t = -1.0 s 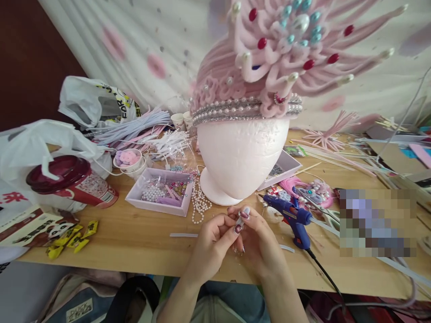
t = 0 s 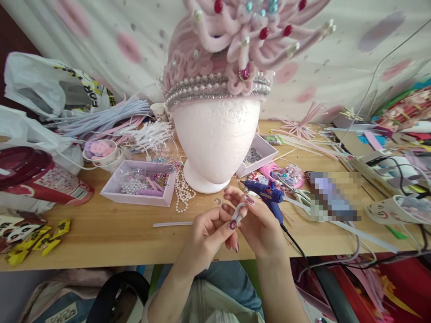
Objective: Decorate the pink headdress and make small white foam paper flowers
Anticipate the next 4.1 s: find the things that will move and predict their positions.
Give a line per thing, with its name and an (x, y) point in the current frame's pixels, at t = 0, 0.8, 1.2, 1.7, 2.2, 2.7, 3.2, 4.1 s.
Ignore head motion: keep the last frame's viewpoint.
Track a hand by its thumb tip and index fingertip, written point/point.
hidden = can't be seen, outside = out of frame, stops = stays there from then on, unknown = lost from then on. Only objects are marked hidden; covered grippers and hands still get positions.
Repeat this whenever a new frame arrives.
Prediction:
white pipe cleaner bent into loops: (236, 216) (239, 243) (240, 233) (227, 231) (225, 224) (205, 250) (205, 242) (207, 246)
left hand: (238, 219)/(235, 229) (248, 247)/(243, 252) (232, 233)/(232, 249) (227, 227)/(221, 240) (220, 231)/(214, 242) (214, 240)/(216, 250) (225, 236)/(218, 240) (221, 246)/(219, 251)
right hand: (244, 197)/(239, 214) (246, 249)/(235, 234) (240, 232)/(243, 244) (235, 229)/(240, 240) (223, 224)/(224, 233) (226, 241)/(222, 246) (232, 234)/(234, 248) (231, 241)/(222, 246)

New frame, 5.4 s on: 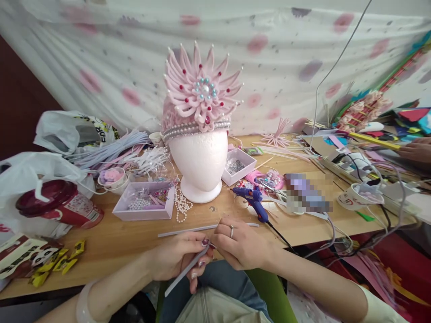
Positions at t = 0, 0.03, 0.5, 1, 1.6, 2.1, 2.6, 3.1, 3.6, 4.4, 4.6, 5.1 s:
white pipe cleaner bent into loops: (201, 253) (201, 252) (207, 245) (217, 232) (199, 246) (208, 214) (202, 217) (209, 229) (208, 221) (206, 228) (206, 230) (205, 226)
left hand: (211, 243)/(210, 254) (211, 243)/(209, 253) (212, 241)/(205, 249) (205, 234)/(207, 239) (211, 239)/(205, 246) (207, 215)/(208, 221) (202, 211)/(205, 213) (210, 222)/(212, 229) (205, 226)/(206, 237) (207, 226)/(207, 236) (208, 224)/(208, 235) (206, 221)/(207, 231)
right hand: (217, 244)/(212, 247) (217, 242)/(212, 246) (218, 242)/(218, 250) (213, 229)/(219, 230) (216, 240)/(220, 247) (209, 212)/(216, 221) (203, 223)/(208, 231) (211, 203)/(216, 216) (204, 215)/(215, 224) (209, 211)/(214, 220) (212, 212)/(212, 219) (212, 213)/(210, 222)

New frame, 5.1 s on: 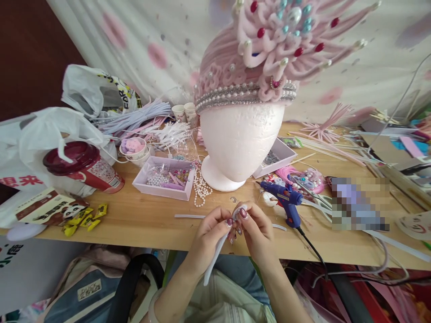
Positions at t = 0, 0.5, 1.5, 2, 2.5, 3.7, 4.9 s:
white pipe cleaner bent into loops: (231, 223) (238, 223) (241, 222) (221, 214) (224, 221) (228, 216) (224, 213)
left hand: (234, 218)/(233, 229) (237, 221)/(234, 234) (235, 227)/(233, 238) (219, 219)/(217, 226) (225, 214)/(226, 227) (229, 207)/(228, 212) (229, 212)/(226, 209)
right hand: (242, 210)/(238, 220) (243, 216)/(249, 223) (240, 213)/(252, 223) (244, 218)/(244, 209) (225, 211)/(228, 217) (238, 213)/(238, 219) (235, 228)/(230, 223)

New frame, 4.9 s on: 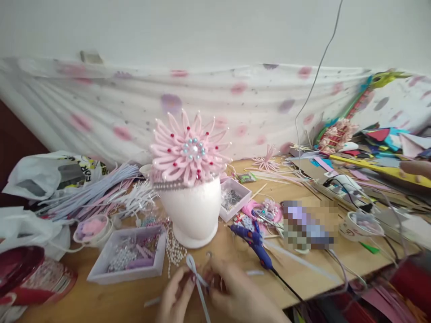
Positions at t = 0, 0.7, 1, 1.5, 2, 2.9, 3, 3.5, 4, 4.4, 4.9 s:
white pipe cleaner bent into loops: (197, 276) (200, 305) (199, 308) (208, 290) (213, 282) (217, 289) (217, 296) (220, 312) outside (221, 315) (221, 303)
left hand: (199, 274)/(200, 269) (204, 286)/(200, 285) (200, 299)/(194, 297) (206, 279)/(207, 287) (210, 276)/(215, 265) (216, 281)/(222, 278) (218, 288)/(221, 293) (222, 301)/(227, 302) (226, 310)/(237, 307) (221, 305)/(229, 304) (220, 296)/(225, 300)
right hand: (211, 291)/(205, 286) (205, 303)/(209, 296) (206, 296)/(205, 297) (215, 285)/(208, 272) (214, 276)/(212, 269) (224, 266)/(221, 275) (232, 264)/(229, 270) (230, 301)/(225, 287) (235, 307)/(229, 303) (237, 294)/(231, 284) (223, 286)/(225, 288)

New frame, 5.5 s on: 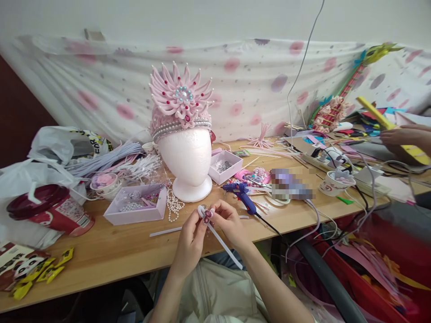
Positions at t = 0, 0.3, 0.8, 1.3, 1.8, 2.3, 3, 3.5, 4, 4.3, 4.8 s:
left hand: (209, 216)/(215, 211) (211, 215)/(217, 211) (211, 215)/(217, 213) (206, 217)/(213, 213) (206, 215)/(213, 217) (206, 214)/(212, 218) (211, 213)/(216, 220) (208, 213)/(213, 220) (205, 216)/(210, 224) (208, 212)/(213, 215) (210, 214)/(214, 206)
right hand: (206, 213)/(211, 215) (213, 212)/(217, 214) (217, 216)/(221, 215) (209, 216)/(216, 212) (215, 208)/(218, 203) (210, 216)/(217, 209) (214, 209)/(215, 209) (211, 214)/(218, 211) (213, 210)/(212, 210) (216, 216)/(218, 214) (218, 213)/(212, 215)

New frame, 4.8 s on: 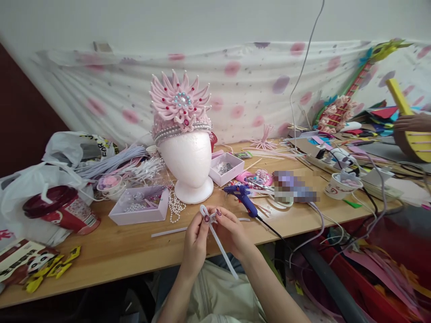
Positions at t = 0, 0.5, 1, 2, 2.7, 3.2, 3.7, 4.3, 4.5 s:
white pipe cleaner bent into loops: (209, 223) (211, 224) (208, 221) (211, 236) (215, 225) (220, 222) (219, 232) (213, 226) (211, 229)
left hand: (209, 215)/(213, 207) (210, 218)/(218, 213) (206, 214)/(211, 220) (209, 228)/(214, 239) (218, 218)/(217, 228) (213, 222)/(217, 234) (216, 232)/(209, 236) (214, 220)/(208, 231) (206, 225)/(204, 238)
right hand: (216, 214)/(210, 215) (217, 216)/(209, 213) (215, 213)/(213, 214) (221, 229)/(211, 232) (227, 222)/(213, 223) (231, 222)/(225, 227) (215, 232)/(217, 231) (223, 214)/(219, 222) (216, 218)/(220, 226)

